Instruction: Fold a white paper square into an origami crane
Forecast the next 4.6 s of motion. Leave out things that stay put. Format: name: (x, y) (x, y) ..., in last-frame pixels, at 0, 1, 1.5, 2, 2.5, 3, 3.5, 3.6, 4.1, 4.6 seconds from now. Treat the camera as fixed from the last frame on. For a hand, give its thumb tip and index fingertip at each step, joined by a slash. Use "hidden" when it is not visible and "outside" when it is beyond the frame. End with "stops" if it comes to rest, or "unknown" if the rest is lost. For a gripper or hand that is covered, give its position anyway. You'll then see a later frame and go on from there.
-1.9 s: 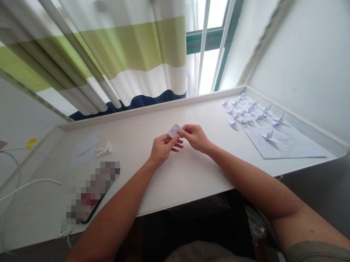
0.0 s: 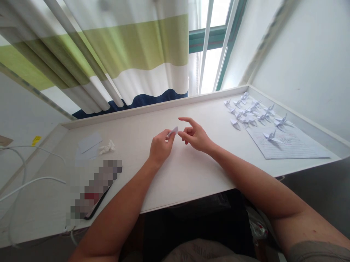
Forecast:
left hand: (177, 133)/(175, 137) (176, 132)/(175, 131) (180, 135)/(177, 132) (182, 137)/(179, 132) (183, 137)/(180, 132) (184, 137)/(180, 133) (185, 140)/(180, 135) (186, 141)/(179, 135) (185, 138)/(181, 135) (182, 135)/(179, 133)
right hand: (177, 133)/(177, 124) (178, 138)/(175, 138) (177, 131)/(179, 131) (178, 131)/(181, 131) (178, 131)/(181, 131) (178, 131)/(181, 132) (177, 132)/(180, 133) (177, 133)/(180, 134) (176, 133)/(183, 131) (178, 129)/(180, 133)

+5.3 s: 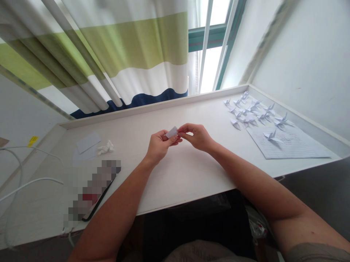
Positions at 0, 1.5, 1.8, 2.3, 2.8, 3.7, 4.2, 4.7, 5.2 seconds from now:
left hand: (182, 136)/(176, 137) (184, 138)/(182, 138) (178, 130)/(183, 142) (183, 135)/(183, 143) (182, 133)/(182, 137) stops
right hand: (177, 133)/(178, 133) (176, 132)/(183, 139) (178, 129)/(185, 137) (179, 129)/(185, 138) (178, 133)/(182, 138) (177, 134)/(180, 133) (178, 134)/(184, 131) (177, 134)/(181, 129) (177, 130)/(183, 139)

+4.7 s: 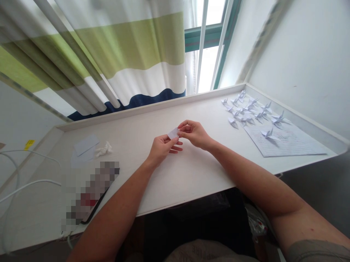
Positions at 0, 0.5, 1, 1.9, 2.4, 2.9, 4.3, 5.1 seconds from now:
small folded white paper square: (173, 134) (173, 133) (178, 141) (180, 137) (178, 136) (175, 132) stops
left hand: (182, 136)/(180, 138) (181, 136)/(180, 138) (182, 143)/(180, 146) (179, 138)/(181, 142) (178, 136)/(178, 140) (179, 134)/(179, 139) (174, 134)/(169, 137) (174, 132)/(171, 132)
right hand: (175, 134)/(179, 129) (174, 131)/(181, 139) (175, 139)/(176, 139) (176, 134)/(176, 135) stops

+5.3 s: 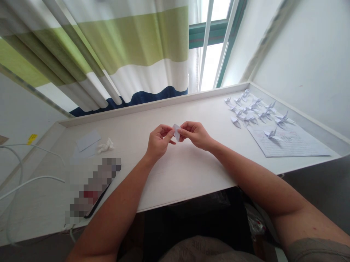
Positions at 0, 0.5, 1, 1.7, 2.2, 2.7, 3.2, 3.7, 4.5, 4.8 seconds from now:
small folded white paper square: (177, 132) (176, 132) (177, 134) (180, 132) (180, 129) (181, 133) (182, 135) (183, 137) (177, 132) (177, 131)
left hand: (177, 130)/(173, 131) (178, 130)/(171, 130) (180, 131)/(167, 131) (177, 130)/(180, 138) (183, 134)/(184, 135) (184, 137)/(186, 138) (185, 136)/(185, 139) (187, 139)/(187, 141) (178, 129)/(178, 134) (177, 127)/(176, 133)

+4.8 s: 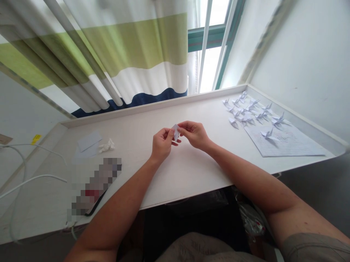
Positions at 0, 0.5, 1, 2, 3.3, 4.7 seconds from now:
left hand: (176, 127)/(175, 133) (175, 126)/(175, 132) (177, 126)/(177, 132) (177, 126)/(177, 132) (185, 131)/(174, 131) (185, 134)/(172, 132)
right hand: (177, 128)/(176, 129) (176, 128)/(176, 124) (177, 126)/(180, 127) (177, 125)/(184, 126) (174, 130)/(178, 132) (177, 127)/(176, 135)

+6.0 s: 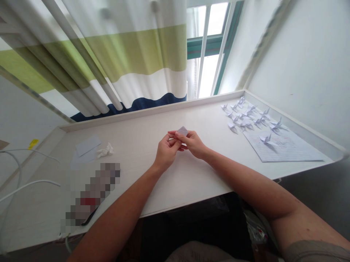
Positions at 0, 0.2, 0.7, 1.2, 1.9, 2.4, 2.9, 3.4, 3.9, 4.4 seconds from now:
left hand: (185, 137)/(180, 136) (188, 139)/(187, 143) (184, 137)/(184, 146) (185, 139)/(187, 143) (184, 136)/(185, 145) (183, 136)/(182, 146) (187, 138)/(184, 148) (183, 136)/(182, 144) (182, 136)/(181, 143) (179, 138)/(172, 135)
right hand: (174, 133)/(169, 134) (173, 134)/(167, 136) (177, 131)/(174, 142) (181, 126)/(174, 142) (179, 129)/(174, 141) (177, 131)/(170, 140) (175, 132)/(169, 140) (176, 133)/(181, 142) (175, 135)/(178, 129) (174, 137)/(180, 136)

